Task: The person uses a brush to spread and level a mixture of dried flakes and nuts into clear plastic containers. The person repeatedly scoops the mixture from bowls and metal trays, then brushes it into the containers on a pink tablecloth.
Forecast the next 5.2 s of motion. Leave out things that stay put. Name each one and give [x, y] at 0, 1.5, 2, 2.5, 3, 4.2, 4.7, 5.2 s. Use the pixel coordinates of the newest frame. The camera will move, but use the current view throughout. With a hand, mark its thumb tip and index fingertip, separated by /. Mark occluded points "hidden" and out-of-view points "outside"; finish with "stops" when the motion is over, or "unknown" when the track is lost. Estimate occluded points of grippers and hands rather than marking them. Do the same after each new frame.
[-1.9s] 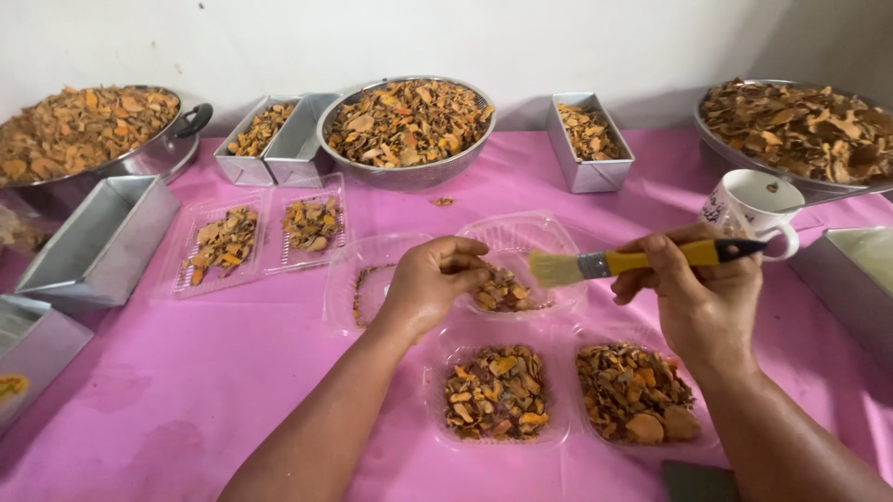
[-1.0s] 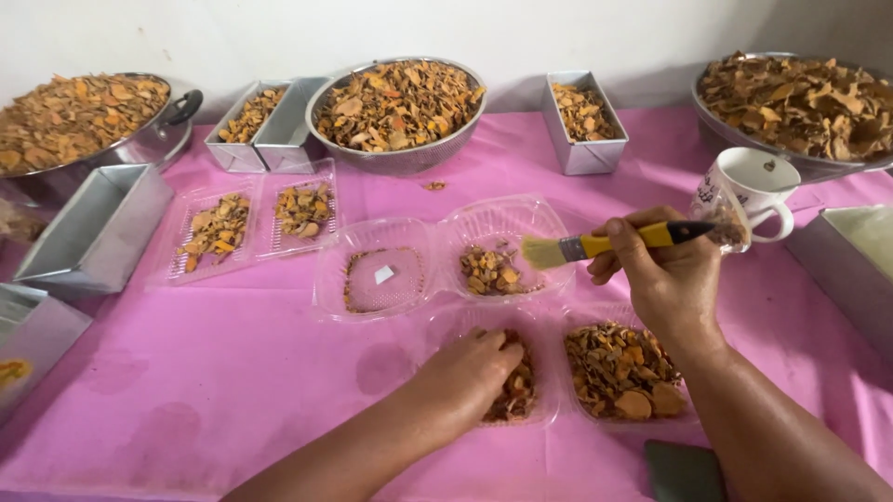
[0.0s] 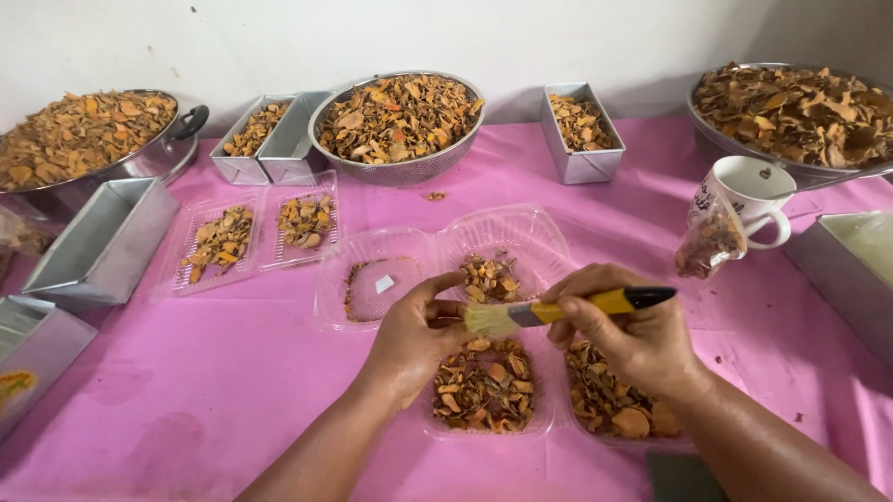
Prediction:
yellow-handled paintbrush: [565, 308] [617, 249] [619, 241] [605, 248] [601, 258] [565, 299] [580, 292] [600, 265]
left hand: [474, 330]/[461, 278] [473, 284]/[467, 252] [487, 330]/[516, 317] [491, 396]/[508, 404] [479, 382]/[486, 365] [468, 321]/[474, 309] [466, 334]/[476, 327] [473, 285]/[480, 276]
right hand: [568, 299]/[559, 304] [617, 235]/[615, 247] [615, 222]/[614, 233] [600, 232]/[598, 240] [592, 239]/[590, 243] [578, 288]/[566, 294] [588, 256]/[576, 271] [598, 239]/[593, 261]

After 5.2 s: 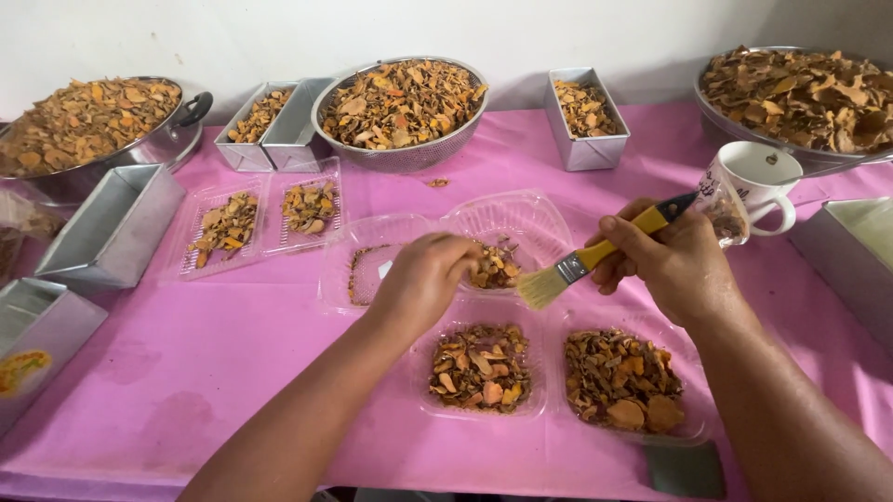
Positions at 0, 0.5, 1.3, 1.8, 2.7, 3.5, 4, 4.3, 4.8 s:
yellow-handled paintbrush: [603, 251] [601, 251] [568, 304] [576, 304] [610, 241] [593, 257] [574, 309] [570, 315] [617, 244]
left hand: [475, 271]/[482, 263] [476, 390]/[484, 401] [482, 342]/[485, 336] [473, 344]/[475, 343] [471, 272]/[484, 271] [481, 370]/[474, 370] [468, 339]/[470, 310] [469, 327]/[466, 300] [474, 262]/[468, 242]
right hand: [600, 224]/[596, 247] [596, 224]/[594, 244] [578, 299]/[566, 298] [573, 297]/[563, 302] [608, 222]/[601, 238] [587, 243]/[580, 252] [568, 299]/[557, 303] [562, 304]/[551, 310] [620, 226]/[615, 234]

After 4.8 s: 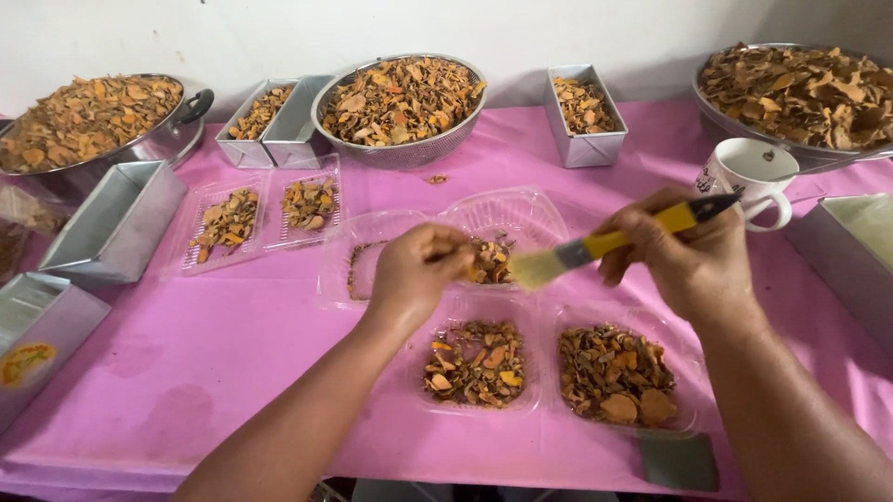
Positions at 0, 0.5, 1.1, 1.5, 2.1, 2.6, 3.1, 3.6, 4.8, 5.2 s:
yellow-handled paintbrush: [617, 240] [623, 222] [607, 229] [607, 244] [558, 296] [564, 298] [564, 281] [566, 299] [608, 229] [608, 230]
left hand: [472, 258]/[467, 237] [482, 269]/[505, 265] [476, 379]/[484, 386] [477, 354]/[496, 324] [476, 345]/[474, 298] [471, 328]/[467, 288] [467, 301]/[460, 279] [466, 282]/[457, 261] [483, 398]/[513, 381] [481, 368]/[478, 363]
right hand: [620, 221]/[614, 230] [621, 202]/[616, 214] [601, 211]/[597, 223] [603, 228]/[594, 231] [559, 285]/[548, 293] [558, 283]/[551, 290] [575, 269]/[558, 272] [567, 287]/[559, 292] [610, 209]/[605, 222] [608, 215]/[605, 223]

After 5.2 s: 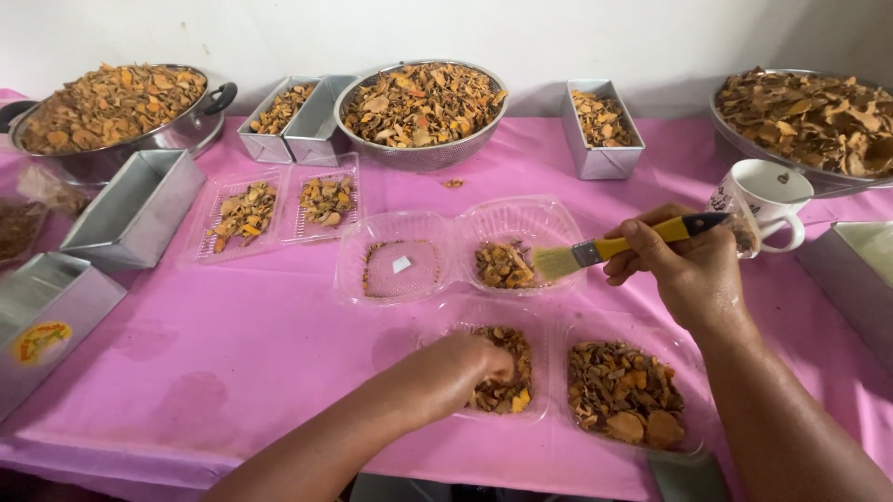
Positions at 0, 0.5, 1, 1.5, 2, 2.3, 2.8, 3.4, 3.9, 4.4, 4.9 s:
yellow-handled paintbrush: [624, 243] [575, 300] [584, 303] [575, 294] [621, 243] [629, 240] [607, 256] [606, 259] [610, 265] [580, 323] [587, 280]
left hand: [487, 373]/[485, 369] [482, 321]/[487, 294] [472, 312]/[473, 287] [477, 322]/[483, 291] [507, 237]/[523, 227] [515, 275]/[533, 267] [509, 370]/[516, 343] [495, 390]/[532, 386] [491, 374]/[503, 357] [491, 357]/[489, 299] [475, 320]/[476, 287]
right hand: [625, 227]/[621, 236] [574, 296]/[566, 295] [581, 290]/[568, 295] [584, 271]/[573, 283] [622, 223]/[617, 235] [626, 219]/[625, 226] [601, 239]/[602, 242] [597, 247]/[598, 255] [610, 252]/[602, 259] [578, 314]/[567, 317] [598, 273]/[582, 275]

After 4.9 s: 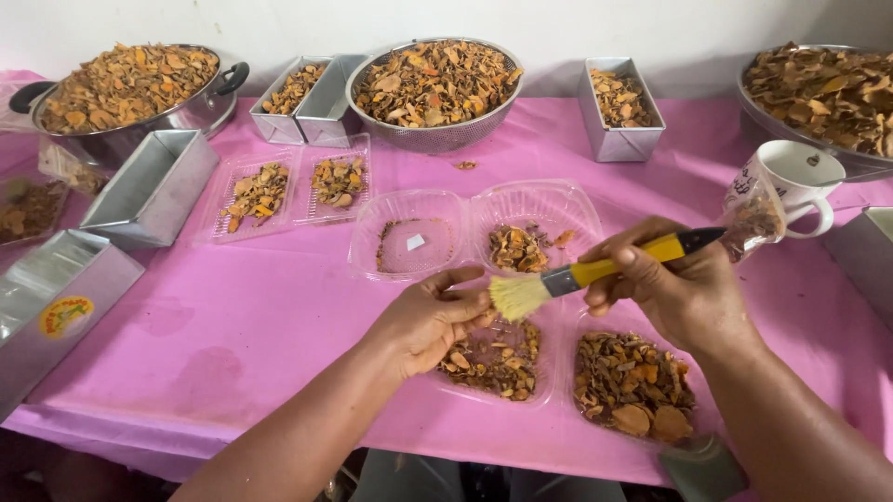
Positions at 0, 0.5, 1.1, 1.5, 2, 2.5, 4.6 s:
yellow-handled paintbrush: [603, 268] [618, 258] [666, 224] [660, 228] [645, 233] [625, 236] [597, 306]
left hand: [485, 306]/[486, 273] [498, 282]/[496, 254] [535, 250]/[555, 239] [523, 254]/[549, 227] [468, 381]/[537, 365] [500, 385]/[504, 398] [496, 353]/[505, 331]
right hand: [615, 260]/[598, 262] [617, 241]/[607, 252] [650, 205]/[646, 217] [644, 209]/[642, 218] [627, 213]/[627, 224] [613, 227]/[613, 229] unknown

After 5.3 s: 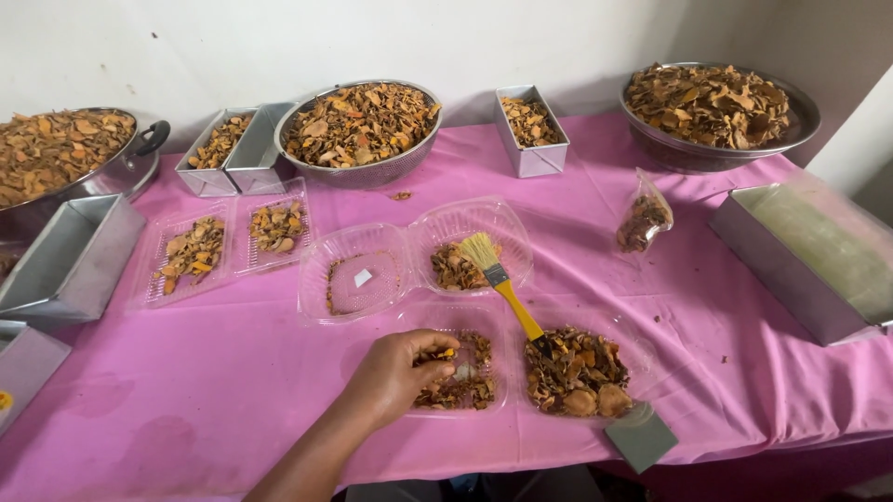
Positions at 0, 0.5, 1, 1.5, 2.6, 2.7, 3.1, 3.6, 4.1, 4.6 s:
yellow-handled paintbrush: [508, 291] [508, 291] [508, 291] [508, 291] [508, 291] [508, 291] [530, 329] hidden [498, 262] [557, 233]
pinch of dried orange flakes: [446, 354] [447, 356] [445, 352] [435, 347] [451, 327] [459, 317] [478, 300] [498, 330] [470, 308] hidden
left hand: [453, 369]/[459, 345] [454, 373]/[460, 349] [451, 368]/[456, 342] [443, 361]/[444, 344] [456, 344]/[455, 318] [464, 333]/[464, 311] [475, 304]/[478, 290] [493, 340]/[500, 326] [468, 315]/[473, 300] [473, 270]/[482, 242]

